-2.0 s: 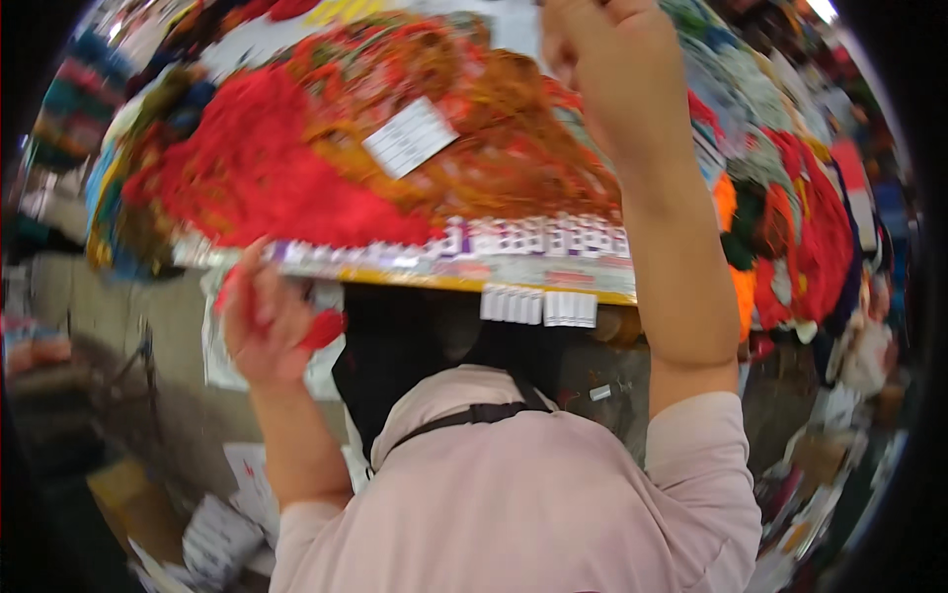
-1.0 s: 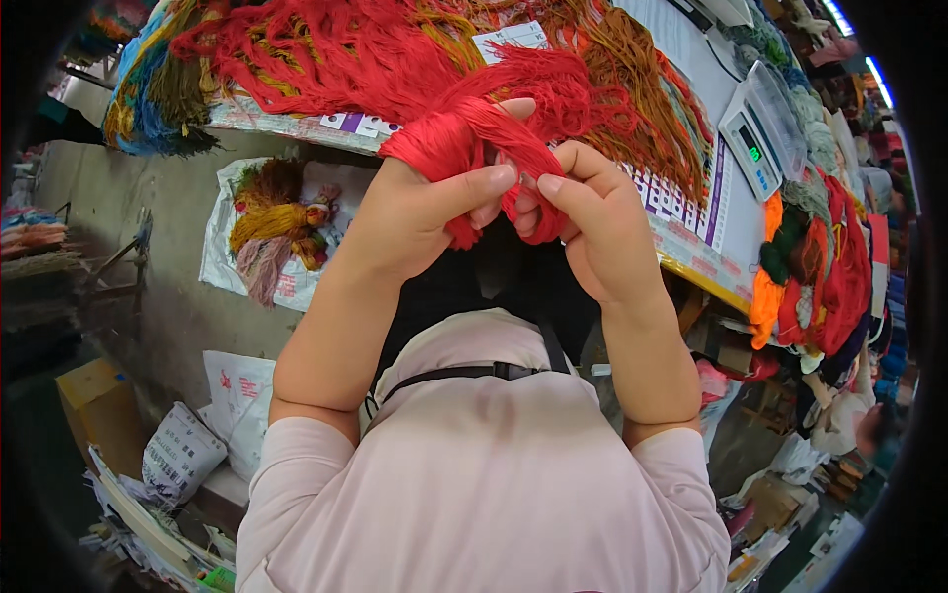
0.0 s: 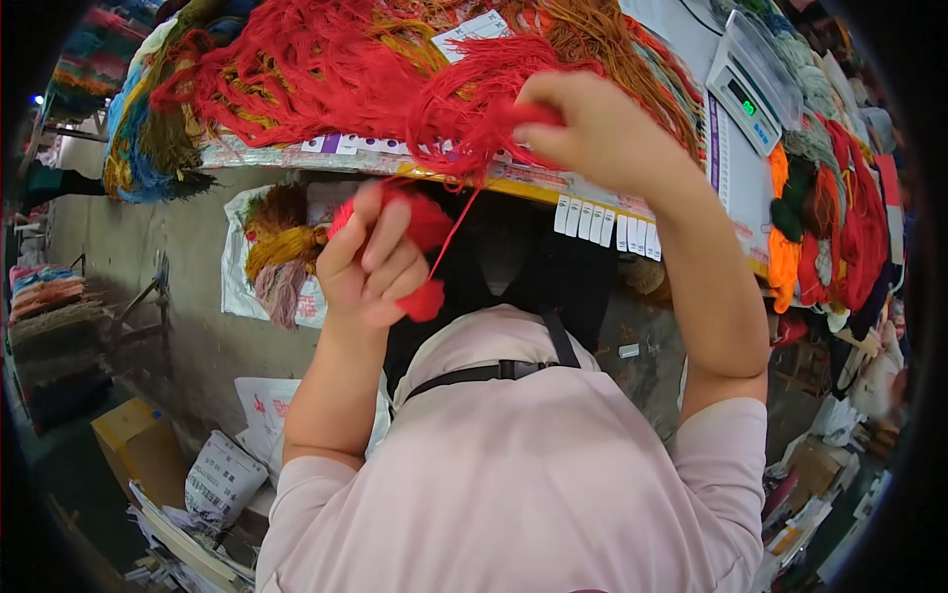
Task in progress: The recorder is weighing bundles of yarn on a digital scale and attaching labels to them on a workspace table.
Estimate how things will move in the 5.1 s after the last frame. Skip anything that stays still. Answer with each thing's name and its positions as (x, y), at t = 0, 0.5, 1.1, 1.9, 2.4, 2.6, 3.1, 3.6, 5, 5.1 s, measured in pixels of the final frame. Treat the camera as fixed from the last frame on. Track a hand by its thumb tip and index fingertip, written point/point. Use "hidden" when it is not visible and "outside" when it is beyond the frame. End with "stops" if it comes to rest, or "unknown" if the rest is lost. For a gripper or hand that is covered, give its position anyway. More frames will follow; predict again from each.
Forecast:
large red yarn hank: (412, 222) (491, 178) (450, 161) (431, 180) (409, 177) (411, 175) (423, 183) (405, 184) (322, 235) (333, 232)
red yarn bundle: (481, 111) (540, 116) (528, 125) (505, 116) (499, 119) (498, 119) (495, 115) (489, 105) (505, 274) (506, 271)
white number label: (653, 242) (653, 242) (663, 227) (508, 219) (488, 216) (497, 199) (498, 194) (487, 183) (510, 288) (509, 282)
left hand: (351, 222)/(368, 204) (544, 182)/(559, 194) (502, 166)/(508, 165) (502, 193)/(504, 193) (476, 187)/(477, 169) (473, 186)/(483, 167) (467, 195)/(487, 188) (466, 202)/(479, 203) (338, 239)/(341, 212) (355, 234)/(358, 209)
right hand: (528, 136)/(527, 118) (568, 211)/(578, 204) (660, 239)/(654, 241) (515, 198)/(521, 131) (503, 196)/(510, 192) (506, 210)/(506, 197) (519, 222)/(502, 209) (503, 197)/(501, 177) (689, 317)/(689, 319) (678, 313)/(680, 311)

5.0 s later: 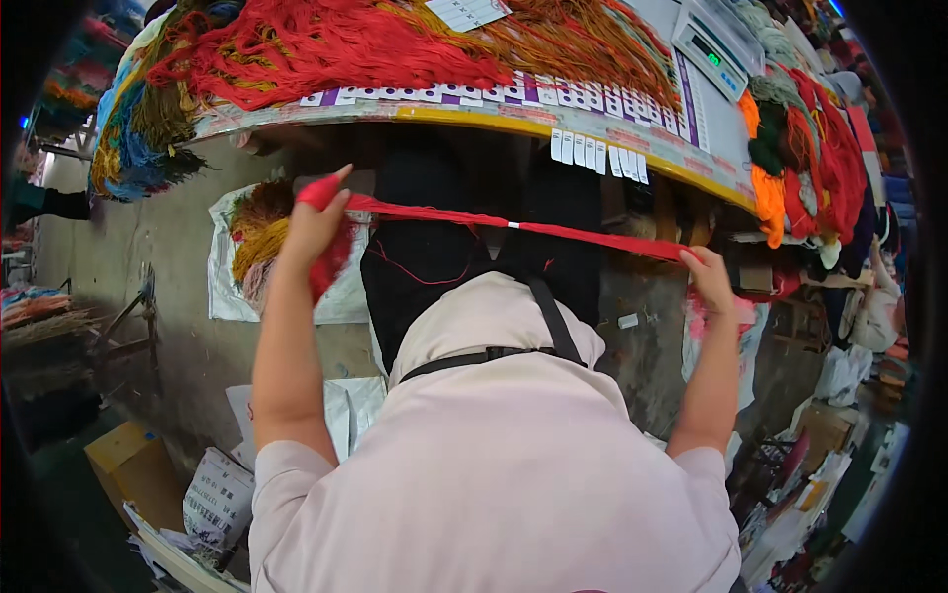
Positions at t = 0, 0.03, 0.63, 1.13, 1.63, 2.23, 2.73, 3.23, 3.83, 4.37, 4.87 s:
large red yarn hank: (318, 194) (328, 194) (178, 244) (126, 311) (256, 240) (188, 180) (195, 181) (201, 160) (215, 244) (239, 285) (212, 179)
red yarn bundle: (504, 224) (503, 225) (470, 213) (476, 218) (391, 209) (447, 211) (496, 215) stops
red yarn bundle: hidden hidden hidden hidden hidden hidden hidden hidden (427, 17) (625, 12) (318, 25)
left hand: (335, 197)/(338, 171) (351, 194)/(354, 171) (131, 257)/(124, 240) (94, 285)/(99, 274) (170, 233)/(179, 213) (201, 214)/(213, 111) (190, 218)/(217, 115) (225, 190)/(209, 102) (141, 276)/(145, 289) (129, 351)/(129, 359) (181, 146)/(219, 97)
right hand: (688, 255)/(687, 259) (676, 255)/(677, 256) (514, 215)/(523, 220) (498, 212)/(494, 195) (401, 215)/(407, 213) (253, 193)/(235, 174) (243, 207)/(249, 189) (258, 154)/(252, 145) outside unknown

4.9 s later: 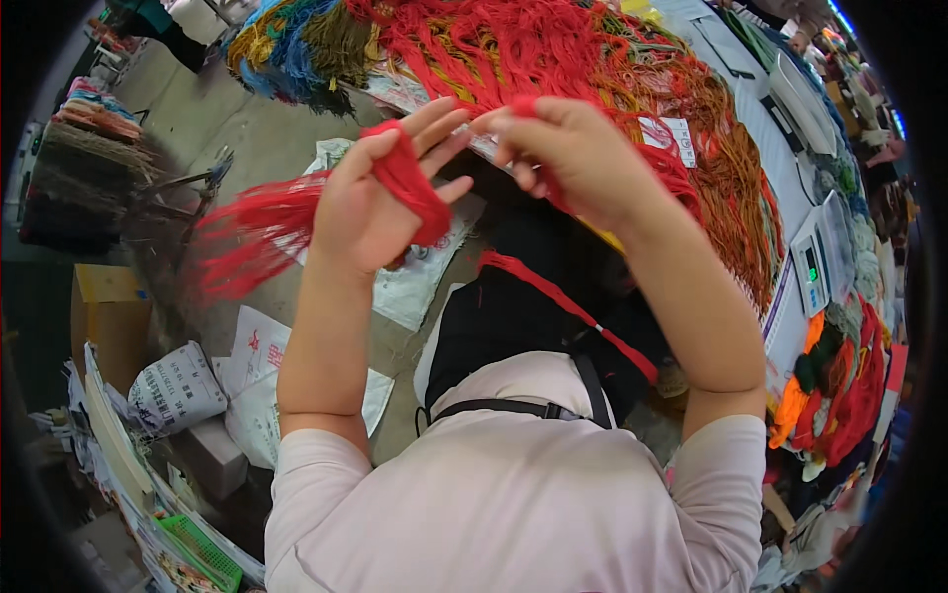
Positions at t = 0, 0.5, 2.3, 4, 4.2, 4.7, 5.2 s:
large red yarn hank: (403, 181) (456, 165) (406, 262) (448, 185) (540, 170) (594, 177) (569, 154)
red yarn bundle: (592, 126) (620, 150) hidden (838, 248) (834, 190) (703, 180) (650, 169)
left hand: (390, 128)/(447, 102) (461, 143)/(499, 112) (363, 221)/(361, 237) (422, 133)/(433, 139) (529, 118)/(557, 113) (603, 136)/(636, 133) (595, 140)/(619, 138)
right hand: (499, 123)/(489, 136) (500, 153)/(497, 156) unknown

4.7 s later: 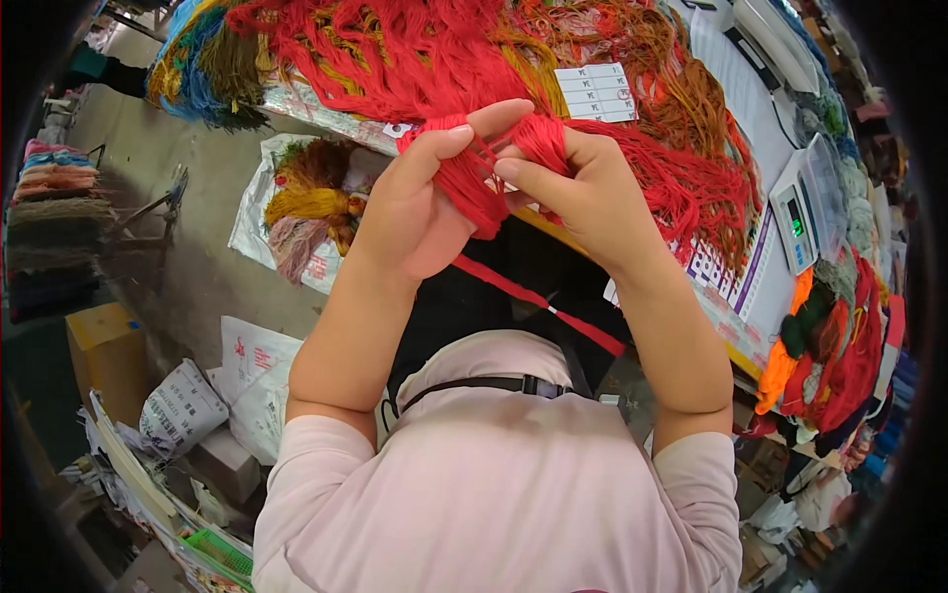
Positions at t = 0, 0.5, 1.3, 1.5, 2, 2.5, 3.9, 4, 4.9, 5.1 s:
large red yarn hank: (462, 178) (422, 159) (406, 160) (399, 165) (395, 171) (364, 158) (349, 141) (365, 144) (191, 270) (235, 240)
red yarn bundle: (622, 156) (534, 156) (516, 147) (508, 155) (485, 156) (483, 156) (455, 117) (471, 120) (819, 160) (703, 237)
left hand: (462, 126)/(522, 106) (449, 136)/(492, 120) (436, 146)/(482, 127) (424, 148)/(477, 127) (401, 130)/(470, 116) (408, 186)/(437, 122) (391, 193)/(419, 77) (401, 193)/(448, 109) (148, 266)/(144, 233) (217, 205)/(254, 119)
right hand: (503, 165)/(506, 175) (501, 174)/(489, 178) (479, 174)/(468, 156) (463, 191)/(465, 179) (445, 199)/(450, 180) (448, 195)/(455, 191) (465, 177)/(463, 170) (483, 163)/(485, 159) unknown

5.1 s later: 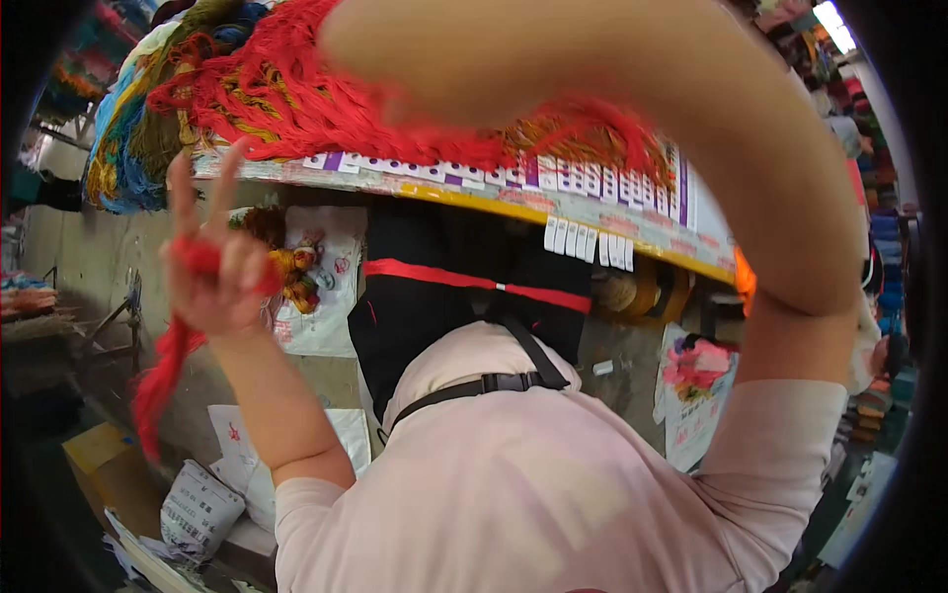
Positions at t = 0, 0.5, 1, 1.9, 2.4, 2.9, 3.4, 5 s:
large red yarn hank: (193, 267) (462, 169) (474, 182) (451, 212) (450, 200) (448, 209) (328, 165) (277, 245)
red yarn bundle: (592, 126) (554, 162) (552, 149) (535, 154) (535, 150) (526, 156) (518, 173) (378, 283)
white number label: (628, 254) (628, 254) (615, 233) (520, 245) (531, 225) (524, 233) (567, 179) hidden
left hand: (173, 234)/(194, 156) (523, 165)/(528, 171) (529, 188)/(532, 186) (524, 229)/(523, 197) (519, 213)/(528, 196) (515, 228)/(522, 233) (387, 174)/(411, 139) (291, 262)/(289, 169)
right hand: (500, 41)/(514, 42) (648, 208)/(648, 203) (625, 238)/(619, 242) (538, 225)/(537, 191) (542, 236)/(544, 225) (538, 228)/(540, 212) (589, 197)/(587, 181) (420, 274)/(412, 233)

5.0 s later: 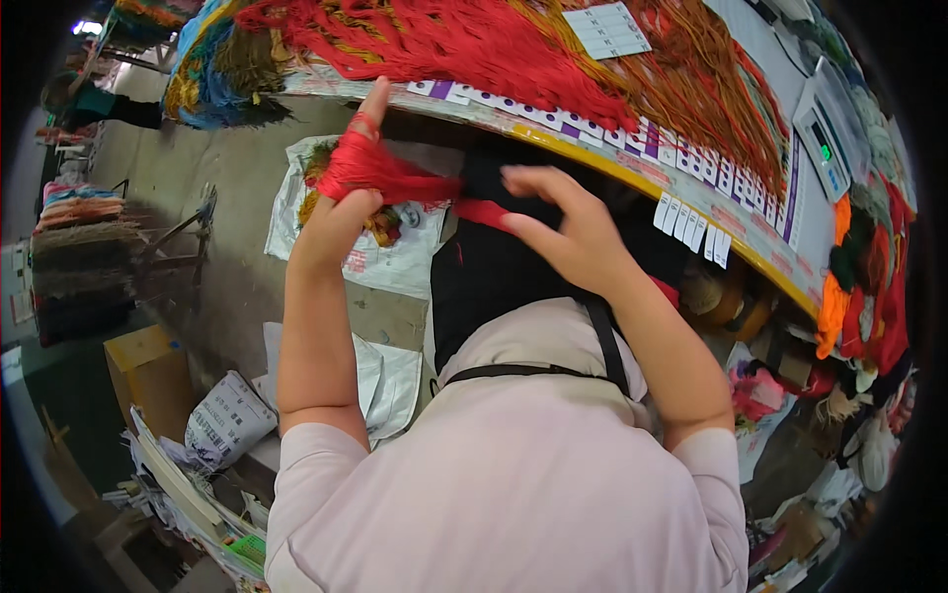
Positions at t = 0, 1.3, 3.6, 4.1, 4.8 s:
large red yarn hank: (363, 168) (325, 147) (361, 246) (352, 235) (363, 209)
left hand: (376, 188)/(385, 91) (346, 181)/(384, 108) (317, 224)/(319, 227) (285, 216)/(285, 227) (285, 180)/(288, 190)
right hand: (516, 223)/(514, 178) (384, 154)/(387, 169) (867, 183)/(866, 182) (855, 201)/(847, 202) (852, 187)/(844, 189)

